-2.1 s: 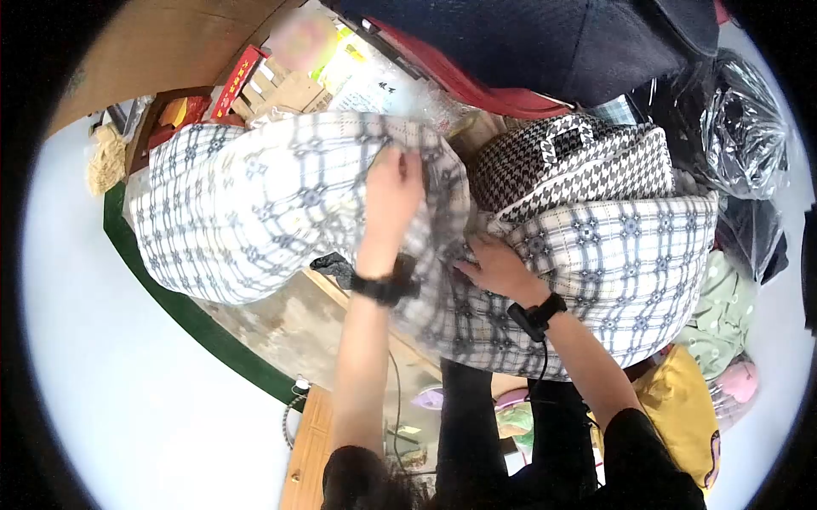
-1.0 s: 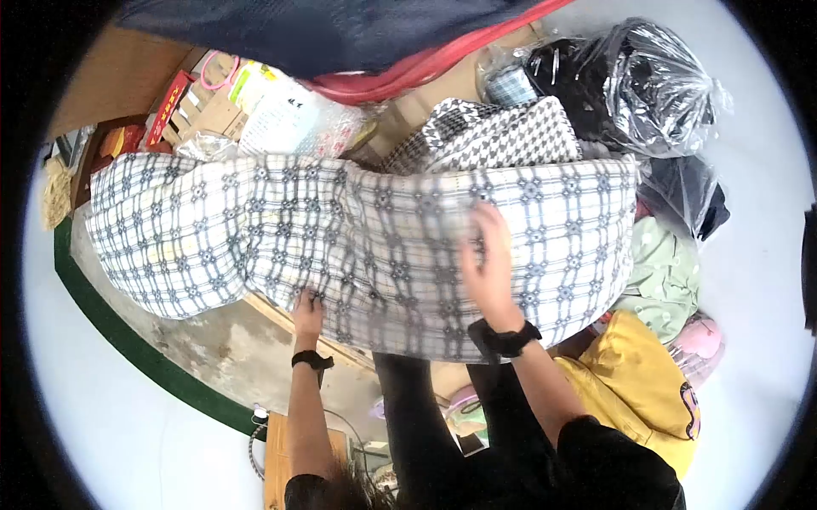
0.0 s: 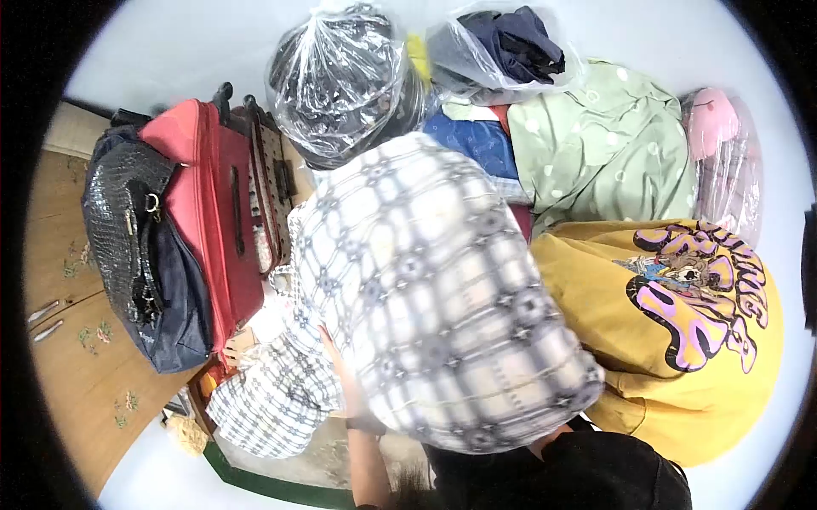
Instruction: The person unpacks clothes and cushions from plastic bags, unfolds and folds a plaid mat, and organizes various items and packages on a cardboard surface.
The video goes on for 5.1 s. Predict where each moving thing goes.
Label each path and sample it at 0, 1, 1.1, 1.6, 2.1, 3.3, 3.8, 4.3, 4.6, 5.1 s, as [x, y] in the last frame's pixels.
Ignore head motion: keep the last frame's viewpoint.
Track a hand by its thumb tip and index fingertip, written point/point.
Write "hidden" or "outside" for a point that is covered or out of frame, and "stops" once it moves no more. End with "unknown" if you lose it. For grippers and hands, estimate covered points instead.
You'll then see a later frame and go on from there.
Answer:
blue and white plaid mat: [383, 306] [459, 400] [455, 397] [549, 467] outside [530, 483] [556, 470] [558, 459] [542, 456] [565, 443]
left hand: [336, 339]/[323, 326] outside outside outside outside outside [612, 502]/[626, 495] [607, 483]/[619, 473] [600, 484]/[611, 470] [617, 429]/[616, 406]
right hand: [428, 380]/[416, 347] outside outside outside outside [625, 485]/[624, 457] [659, 458]/[649, 453] [680, 429]/[663, 430] [646, 434]/[641, 425] [638, 470]/[634, 466]

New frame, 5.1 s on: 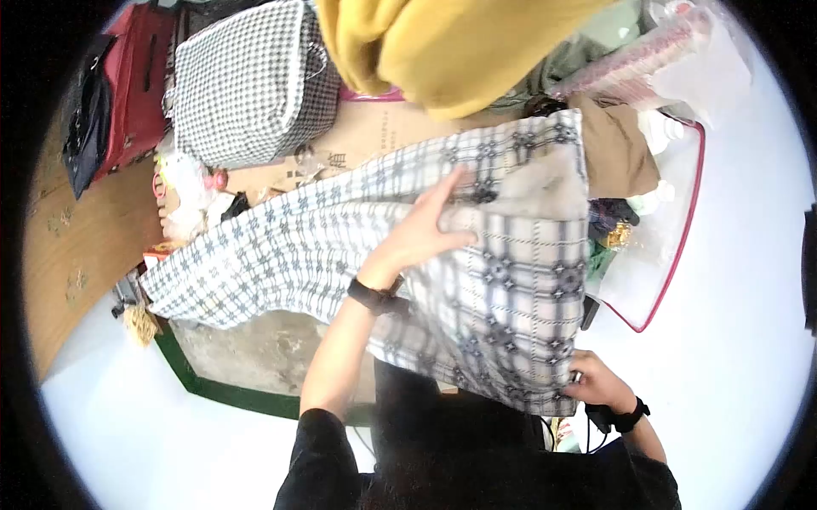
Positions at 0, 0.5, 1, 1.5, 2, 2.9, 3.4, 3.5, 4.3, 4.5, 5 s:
blue and white plaid mat: [396, 268] [428, 287] [414, 274] [379, 270] [368, 242] [325, 274] [262, 312] [241, 338] [229, 331] [211, 348] [196, 372]
left hand: [474, 231]/[462, 170] [473, 159]/[475, 149] [518, 305]/[505, 298] [523, 283]/[512, 273] [309, 279]/[293, 285] [321, 455]/[321, 450] [317, 406]/[319, 403] [316, 402]/[319, 399] [288, 395]/[288, 392] [241, 370]/[240, 366] [216, 359]/[223, 353]
right hand: [560, 386]/[551, 370] [522, 452]/[509, 446] [546, 430]/[536, 434] [531, 335]/[523, 323] [696, 288]/[699, 267] [719, 268]/[754, 243] [316, 365]/[294, 358] [262, 371]/[244, 363] [208, 335]/[208, 333] [187, 348]/[181, 347] [186, 389]/[181, 382]

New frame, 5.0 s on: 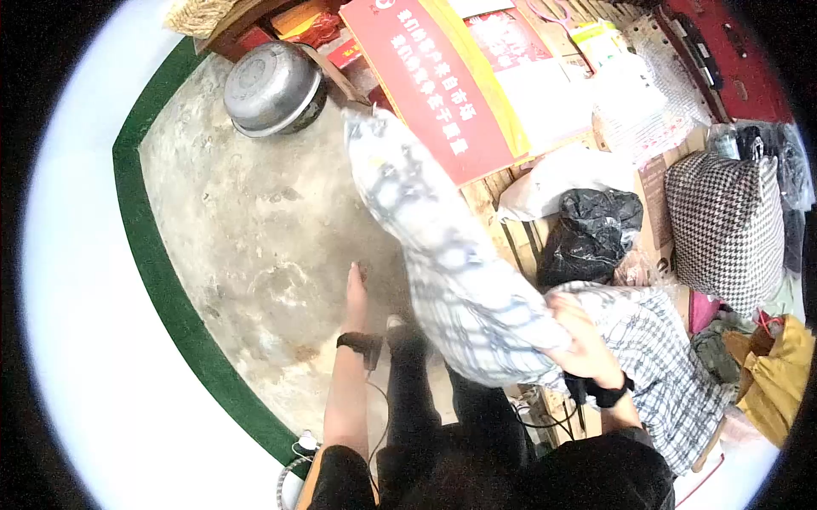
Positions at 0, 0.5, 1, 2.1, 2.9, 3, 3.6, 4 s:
blue and white plaid mat: [511, 312] [593, 203] [533, 87] [602, 260] [594, 251] [622, 265] [679, 347] [640, 339]
left hand: [357, 260]/[358, 257] [369, 180]/[405, 143] [451, 57]/[434, 38] [383, 43]/[371, 57] [384, 60]/[353, 78] [451, 42]/[393, 52] [673, 384]/[683, 382] [609, 367]/[634, 359]
right hand: [542, 345]/[548, 320] [696, 151]/[722, 147] [572, 80]/[590, 51] [666, 265]/[680, 254] [666, 233]/[666, 227] [681, 261]/[685, 253] [602, 377]/[612, 358] [634, 391]/[629, 387]

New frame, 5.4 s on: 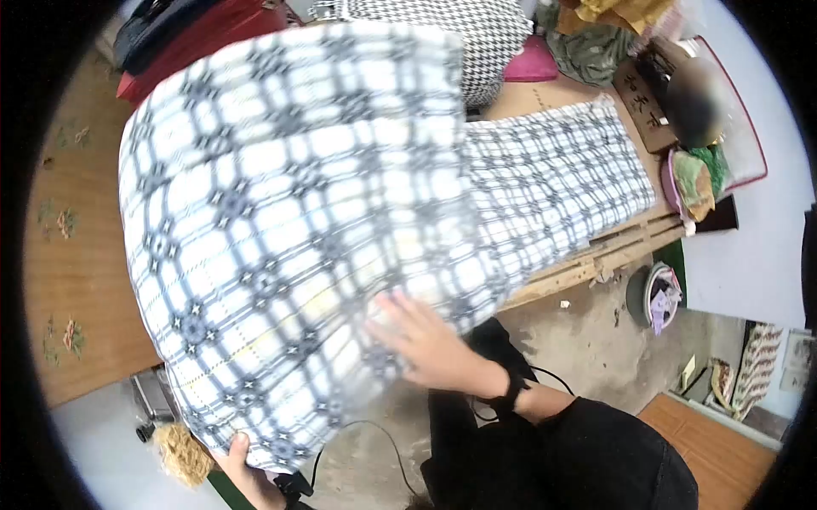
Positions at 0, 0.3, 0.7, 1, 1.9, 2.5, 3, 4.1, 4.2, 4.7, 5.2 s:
blue and white plaid mat: [370, 217] [427, 220] [484, 183] [518, 186] [400, 210] [411, 219] [447, 201] [327, 217] [363, 234] [428, 217] [441, 218]
left hand: [240, 434]/[216, 403] [243, 371]/[233, 362] [373, 294]/[346, 269] [415, 284]/[379, 257] [417, 289]/[378, 261] [468, 265]/[440, 231] [493, 214]/[468, 200] [306, 369]/[315, 349] [342, 350]/[352, 322] [441, 275]/[427, 241] [530, 226]/[506, 196]
right hand: [399, 359]/[368, 317] [453, 289]/[445, 280] [612, 231]/[604, 241] [621, 211]/[615, 221] [534, 230]/[508, 214] [546, 252]/[520, 241] [580, 259]/[562, 246] [309, 230]/[325, 195] [345, 252]/[359, 232] [583, 211]/[587, 209] [586, 255]/[575, 257]

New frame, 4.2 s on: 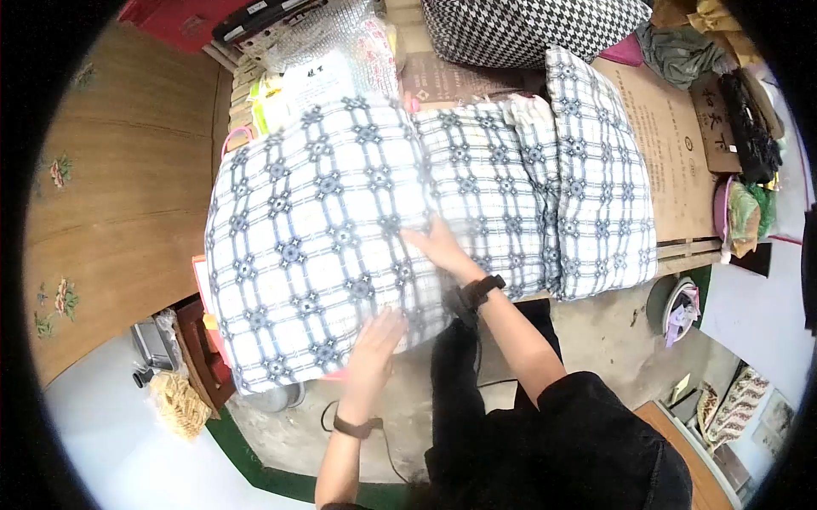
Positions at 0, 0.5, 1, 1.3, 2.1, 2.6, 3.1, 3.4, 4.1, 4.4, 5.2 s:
blue and white plaid mat: [428, 210] [477, 209] [474, 203] [545, 207] [308, 252] [308, 275] [327, 273] [337, 278] [366, 264] outside outside
left hand: [386, 348]/[404, 321] [523, 291]/[517, 248] [604, 231]/[590, 194] [584, 263]/[560, 227] [371, 400]/[377, 379] [186, 338]/[176, 303] [188, 339]/[204, 314] [211, 334]/[249, 322] [194, 366]/[236, 325] unknown
right hand: [401, 228]/[419, 203] [653, 227]/[655, 225] [637, 265]/[624, 262] [705, 317]/[692, 272] [216, 427]/[246, 420] [336, 468]/[303, 440] [483, 307]/[465, 281] [490, 319]/[488, 278] [566, 345]/[585, 288] unknown

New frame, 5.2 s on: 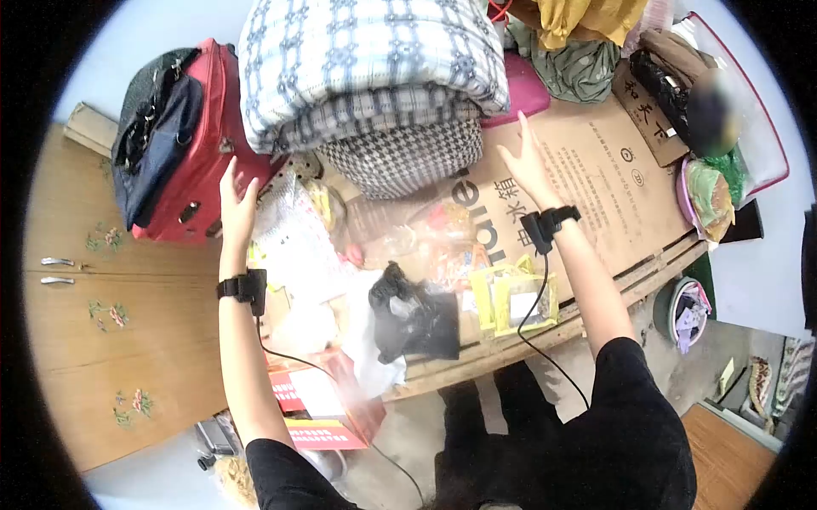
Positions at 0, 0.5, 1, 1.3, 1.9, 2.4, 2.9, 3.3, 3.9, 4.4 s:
stack of yellow-edged packets: [514, 297] [514, 297] [507, 297] [506, 293] [499, 334] [476, 347] [482, 350] [535, 325] [669, 243] [657, 198]
clear package with orange contents: [457, 265] [457, 265] [457, 265] [457, 265] [457, 265] [461, 265] [498, 249] [610, 307] [680, 280] [677, 262]
left hand: [258, 181]/[240, 159] [420, 364]/[408, 344] [488, 322]/[469, 310] [498, 302]/[491, 299] [497, 338]/[487, 339] [474, 364]/[466, 363] [486, 368]/[477, 370] [545, 342]/[541, 328] [678, 229]/[672, 223] [660, 181]/[657, 179]
right hand: [500, 149]/[523, 116] [495, 333]/[508, 306] [519, 287]/[513, 265] [509, 280]/[504, 271] [513, 312]/[503, 305] [449, 272]/[440, 253] [499, 250]/[498, 232] [624, 304]/[618, 299] [691, 278]/[686, 276] [689, 259]/[684, 253]

